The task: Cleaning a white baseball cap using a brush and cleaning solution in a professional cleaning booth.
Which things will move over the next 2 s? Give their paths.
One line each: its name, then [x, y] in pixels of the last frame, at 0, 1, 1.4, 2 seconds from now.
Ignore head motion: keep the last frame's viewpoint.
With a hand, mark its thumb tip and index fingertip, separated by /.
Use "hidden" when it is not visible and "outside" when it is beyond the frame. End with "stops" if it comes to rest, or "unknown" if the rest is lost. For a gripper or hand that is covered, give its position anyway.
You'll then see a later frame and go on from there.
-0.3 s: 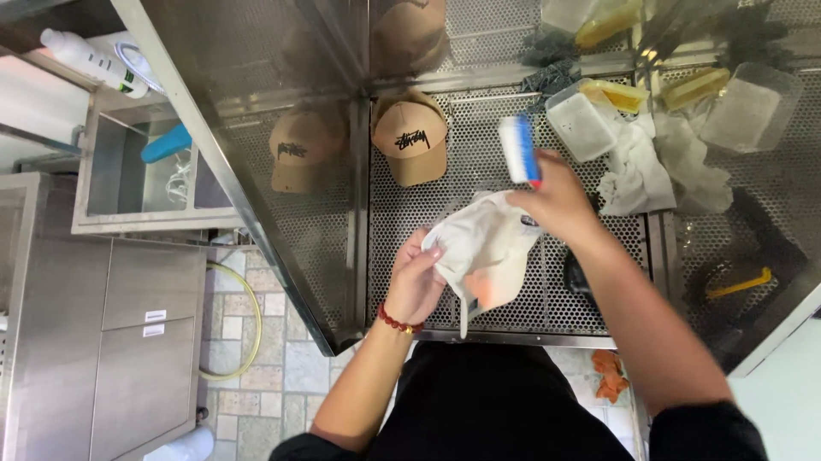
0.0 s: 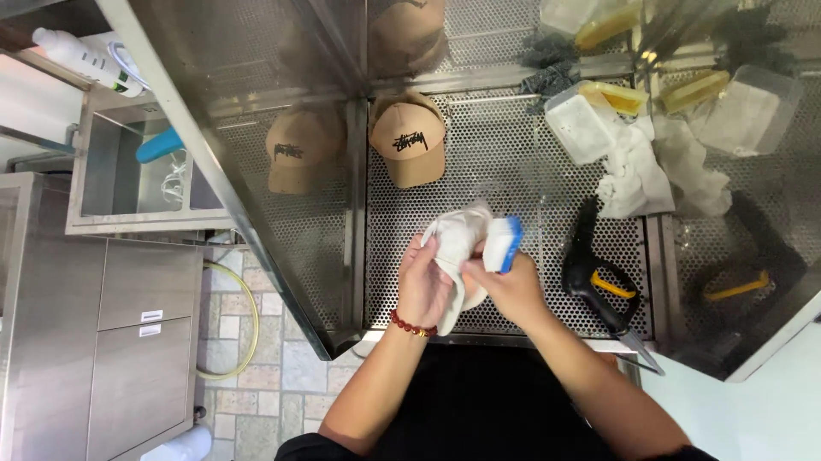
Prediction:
white baseball cap: [459, 254] [456, 274] [454, 275] [438, 220]
blue and white scrub brush: [503, 243] [591, 97] [590, 109] [448, 252]
left hand: [434, 239]/[440, 231] [407, 264]/[419, 257] [414, 265]/[431, 253] [412, 258]/[425, 233]
right hand: [467, 269]/[474, 255] [596, 107]/[610, 118] [585, 124]/[599, 129] [449, 264]/[468, 239]

